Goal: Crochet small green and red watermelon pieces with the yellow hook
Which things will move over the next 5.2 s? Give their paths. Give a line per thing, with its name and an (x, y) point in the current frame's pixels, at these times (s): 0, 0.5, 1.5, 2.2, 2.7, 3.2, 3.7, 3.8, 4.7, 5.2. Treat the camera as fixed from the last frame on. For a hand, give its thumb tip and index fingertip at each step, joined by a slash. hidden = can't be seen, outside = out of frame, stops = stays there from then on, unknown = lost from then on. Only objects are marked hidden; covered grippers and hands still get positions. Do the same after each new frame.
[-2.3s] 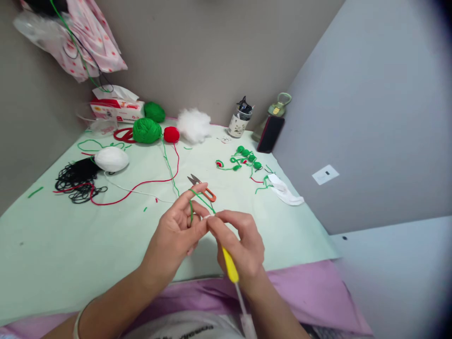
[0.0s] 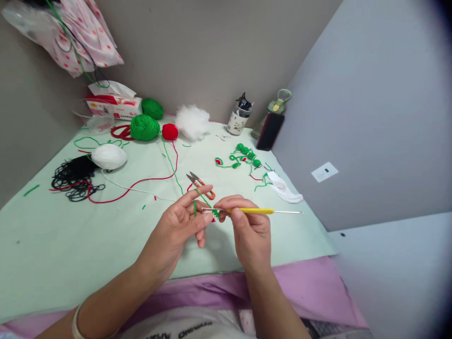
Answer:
yellow crochet hook: (254, 211) (269, 210) (263, 210) (260, 211) (232, 261) (257, 215) (264, 222) (261, 237) (266, 225) (268, 222)
left hand: (217, 213)/(214, 188) (212, 209)/(214, 199) (212, 212)/(215, 201) (215, 214)/(215, 195) (217, 217)/(208, 184) (215, 212)/(214, 191) (210, 211)/(210, 192) (211, 212)/(210, 191) (210, 212)/(209, 188) (212, 209)/(213, 191)
right hand: (232, 209)/(222, 207) (249, 205)/(239, 207) (243, 209)/(232, 211) (239, 210)/(228, 213) (219, 227)/(211, 217) (233, 209)/(225, 209) (239, 216)/(224, 216) (232, 225)/(220, 221) (239, 218)/(225, 218) (242, 216)/(229, 213)

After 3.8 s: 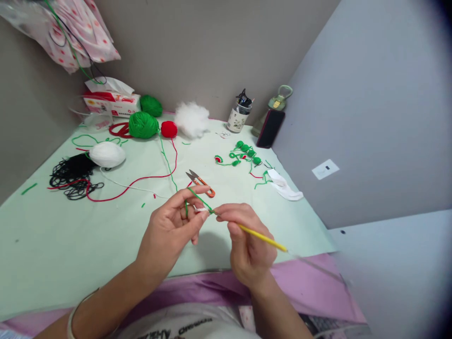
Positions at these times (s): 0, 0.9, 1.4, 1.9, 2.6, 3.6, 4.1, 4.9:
yellow crochet hook: (261, 236) (267, 224) (269, 220) (253, 235) (264, 214) (254, 229) (262, 209) (259, 227)
small crocheted watermelon piece: (207, 211) (208, 213) (208, 212) (212, 213) (211, 216) (212, 212) (222, 220) (212, 213)
large green yarn ball: (143, 124) (143, 124) (143, 124) (143, 124) (143, 124) (143, 124) (144, 134) (147, 134)
left hand: (210, 211)/(209, 189) (209, 211)/(207, 187) (211, 208)/(212, 189) (211, 206)/(216, 194) (209, 209)/(212, 194) (211, 206)/(216, 193) (221, 216)/(227, 195) (213, 207)/(218, 195)
right hand: (231, 224)/(219, 220) (239, 217)/(224, 217) (241, 214)/(228, 212) (227, 218)/(217, 212) (241, 211)/(227, 209) (228, 215)/(217, 210) (243, 209)/(231, 210) (234, 216)/(222, 212)

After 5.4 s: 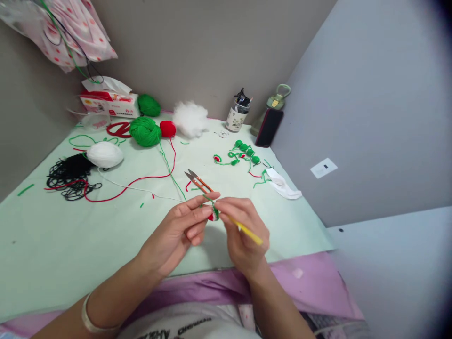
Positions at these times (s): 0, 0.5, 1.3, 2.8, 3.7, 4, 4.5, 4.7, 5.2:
yellow crochet hook: (248, 233) (259, 202) (257, 215) (257, 210) (262, 212) (260, 209) (254, 216) (245, 231) (258, 210)
right hand: (225, 216)/(217, 207) (243, 202)/(231, 204) (235, 208)/(223, 209) (233, 206)/(222, 205) (236, 207)/(224, 205) (236, 206)/(224, 206) (226, 212)/(217, 206) (223, 215)/(214, 206) (239, 205)/(229, 205)

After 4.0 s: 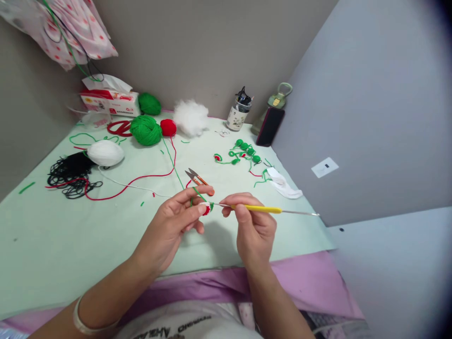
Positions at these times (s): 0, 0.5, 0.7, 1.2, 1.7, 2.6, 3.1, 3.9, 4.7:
yellow crochet hook: (260, 208) (254, 215) (245, 230) (258, 209) (255, 207) (270, 220) (269, 214) (266, 213) (254, 221)
small crocheted watermelon piece: (208, 209) (214, 212) (211, 213) (209, 215) (216, 214) (211, 215) (211, 216) (212, 217) (215, 217)
left hand: (211, 205)/(214, 188) (214, 207)/(216, 188) (211, 203)/(216, 191) (211, 206)/(216, 189) (218, 212)/(219, 195) (213, 208)/(215, 197) (213, 208)/(215, 199) (213, 211)/(216, 199) (216, 213)/(210, 181)
right hand: (236, 204)/(224, 205) (226, 210)/(217, 204) (223, 214)/(214, 205) (239, 204)/(229, 204) (235, 204)/(224, 204) (243, 208)/(233, 206) (246, 208)/(234, 208) (243, 209)/(230, 209) (226, 215)/(216, 210)

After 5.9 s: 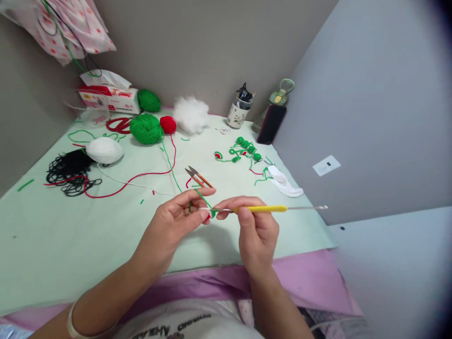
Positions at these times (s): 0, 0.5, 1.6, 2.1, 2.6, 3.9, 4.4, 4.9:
yellow crochet hook: (263, 209) (265, 209) (256, 198) (231, 243) (229, 239) (255, 205) (255, 224) (252, 196)
small crocheted watermelon piece: (210, 215) (206, 207) (208, 210) (205, 205) hidden (211, 208) stops
right hand: (242, 207)/(228, 207) (239, 205)/(227, 204) (239, 198)/(225, 202) (218, 217)/(205, 208) (216, 215)/(206, 207) (235, 202)/(223, 204) (229, 210)/(218, 204) (237, 197)/(223, 201)

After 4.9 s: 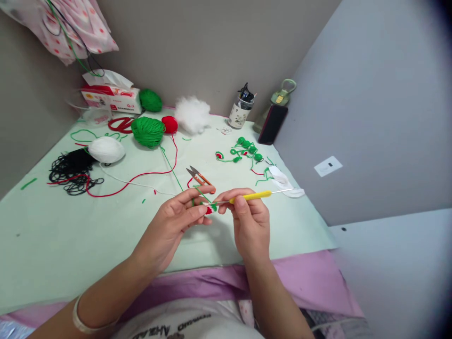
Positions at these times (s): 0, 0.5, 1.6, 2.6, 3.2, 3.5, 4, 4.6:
yellow crochet hook: (253, 196) (226, 248) (232, 255) (258, 234) (255, 209) (256, 219) (252, 202) (272, 199)
left hand: (211, 204)/(214, 187) (209, 203)/(207, 181) (212, 205)/(215, 186) (210, 207)/(210, 187) (215, 206)/(218, 189) (209, 201)/(214, 192) stops
right hand: (237, 196)/(224, 200) (214, 217)/(201, 210) (218, 219)/(206, 210) (226, 221)/(215, 211) (231, 204)/(220, 202) (230, 209)/(220, 202) (232, 200)/(220, 200) (254, 196)/(241, 198)

